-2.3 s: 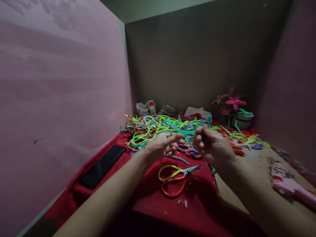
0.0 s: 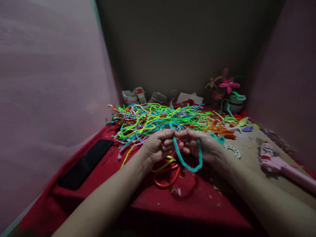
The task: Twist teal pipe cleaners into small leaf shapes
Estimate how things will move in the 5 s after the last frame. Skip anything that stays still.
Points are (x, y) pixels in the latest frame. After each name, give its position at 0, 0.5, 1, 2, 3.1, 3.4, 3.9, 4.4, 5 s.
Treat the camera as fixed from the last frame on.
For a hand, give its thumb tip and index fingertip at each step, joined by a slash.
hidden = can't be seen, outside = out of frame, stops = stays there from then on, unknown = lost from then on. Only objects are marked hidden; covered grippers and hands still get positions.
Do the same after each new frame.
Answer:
teal pipe cleaner: (191, 169) (182, 168) (200, 151) (207, 126) (218, 127) (221, 127) (213, 121) (209, 122) (210, 121)
red and yellow scissors: (168, 169) (168, 169) (168, 169) (168, 169) (170, 150) (171, 151) (172, 155) (174, 156) (175, 156)
left hand: (175, 130)/(178, 135) (179, 132)/(181, 136) (172, 127)/(171, 129) (179, 137)/(177, 144) (156, 155)/(164, 143) (159, 157)/(166, 148) (162, 161)/(168, 150) stops
right hand: (191, 128)/(184, 131) (175, 143)/(177, 142) (185, 137)/(184, 138) (190, 128)/(191, 129) (199, 129)/(199, 134) (197, 133)/(197, 137) (198, 131)/(200, 136) (196, 133)/(200, 139) (197, 134)/(200, 140)

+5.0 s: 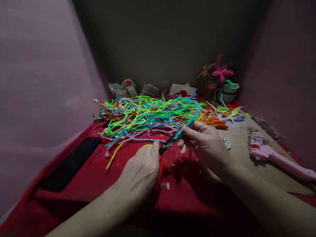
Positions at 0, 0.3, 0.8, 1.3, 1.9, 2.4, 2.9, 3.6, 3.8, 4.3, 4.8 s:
teal pipe cleaner: (197, 113) (195, 114) (192, 120) (204, 113) (213, 101) (189, 122) (183, 123) (184, 126) (186, 127) (183, 127) (203, 116)
red and yellow scissors: (162, 152) (162, 152) (162, 151) (164, 157) (158, 147) (162, 134) (164, 137) (160, 135) (163, 135) (157, 136) (157, 150)
left hand: (150, 158)/(158, 147) (149, 157)/(156, 147) (148, 159)/(156, 146) (174, 165)/(171, 172) (168, 152)/(168, 160) (178, 141)/(169, 126) (177, 150)/(175, 147) (177, 144)/(171, 134) (179, 147)/(172, 134) (173, 146)/(169, 131) (158, 158)/(164, 146)
right hand: (183, 128)/(187, 134) (183, 129)/(187, 135) (183, 131)/(186, 134) (187, 125)/(190, 130) (186, 128)/(186, 132) (180, 134)/(186, 137) (177, 133)/(182, 138) (177, 136)/(181, 136) (176, 136)/(179, 136) (173, 138)/(175, 142) (184, 128)/(185, 135)

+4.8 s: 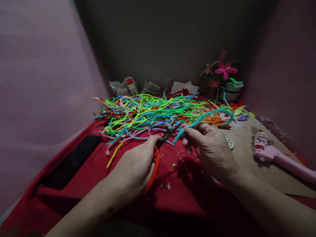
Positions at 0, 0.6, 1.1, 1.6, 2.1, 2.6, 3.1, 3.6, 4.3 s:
teal pipe cleaner: (206, 115) (201, 118) (198, 119) (198, 119) (198, 119) (189, 125) (188, 124) (188, 129) (193, 127)
red and yellow scissors: (157, 149) (162, 153) (162, 154) (162, 153) (161, 153) (159, 133) (160, 134) (159, 137) (158, 151)
left hand: (159, 157)/(165, 145) (152, 160)/(158, 149) (152, 163)/(158, 152) (150, 162)/(156, 151) (152, 164)/(159, 152) (176, 142)/(172, 128) (174, 144)/(170, 129) (172, 148)/(168, 131) (150, 159)/(158, 150)
right hand: (186, 128)/(187, 134) (184, 130)/(185, 136) (183, 131)/(185, 137) (183, 131)/(185, 137) (182, 131)/(184, 138) (177, 139)/(178, 143) (181, 132)/(183, 137) (179, 136)/(183, 135) (182, 133)/(184, 132)

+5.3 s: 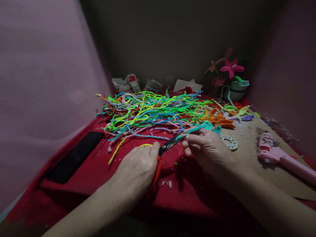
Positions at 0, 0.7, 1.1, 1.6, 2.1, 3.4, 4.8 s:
teal pipe cleaner: (196, 128) (198, 129) (197, 129) (188, 133) (166, 131) (172, 129) (172, 126)
red and yellow scissors: (161, 153) (164, 151) (155, 141) (164, 152) (157, 153) stops
left hand: (152, 157)/(157, 155) (157, 160)/(163, 153) (147, 150)/(152, 141) (174, 136)/(177, 132) (143, 124)/(149, 131) (173, 118)/(174, 122) (171, 115)/(174, 116)
right hand: (183, 138)/(185, 136) (183, 137)/(188, 136) (185, 134)/(187, 134) (183, 134)/(187, 134) (192, 121)/(195, 121) (175, 138)/(176, 145) (178, 141)/(179, 137)

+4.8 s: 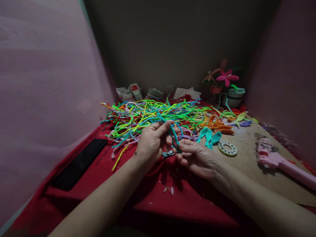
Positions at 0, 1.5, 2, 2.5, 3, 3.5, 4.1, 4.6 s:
teal pipe cleaner: (173, 133) (174, 129) (176, 135) (178, 139) (182, 140) (177, 141) (179, 139) (179, 144)
left hand: (172, 123)/(175, 123) (182, 128)/(176, 136) (178, 127)/(173, 139) (182, 133)/(174, 141) (180, 137)/(181, 139) (177, 146)/(175, 151) (172, 133)/(176, 141) (180, 145)/(178, 146)
right hand: (179, 147)/(180, 144) (180, 143)/(180, 150) (178, 143)/(177, 149) (179, 143)/(178, 149) (183, 140)/(183, 146) (180, 148)/(184, 157) (183, 144)/(185, 154) (182, 148)/(184, 156)

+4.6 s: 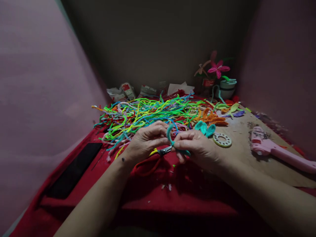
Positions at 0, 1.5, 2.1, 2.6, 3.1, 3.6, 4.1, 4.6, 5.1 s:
teal pipe cleaner: (171, 140) (171, 145) (170, 146) (172, 146) (173, 140) (170, 144) (174, 136) stops
right hand: (175, 145)/(178, 152) (172, 143)/(173, 150) (171, 152)/(170, 153) (170, 150)/(174, 154) (172, 142)/(177, 150) (172, 148)/(172, 149) (174, 139)/(179, 142) (172, 142)/(178, 146) (171, 141)/(172, 146)

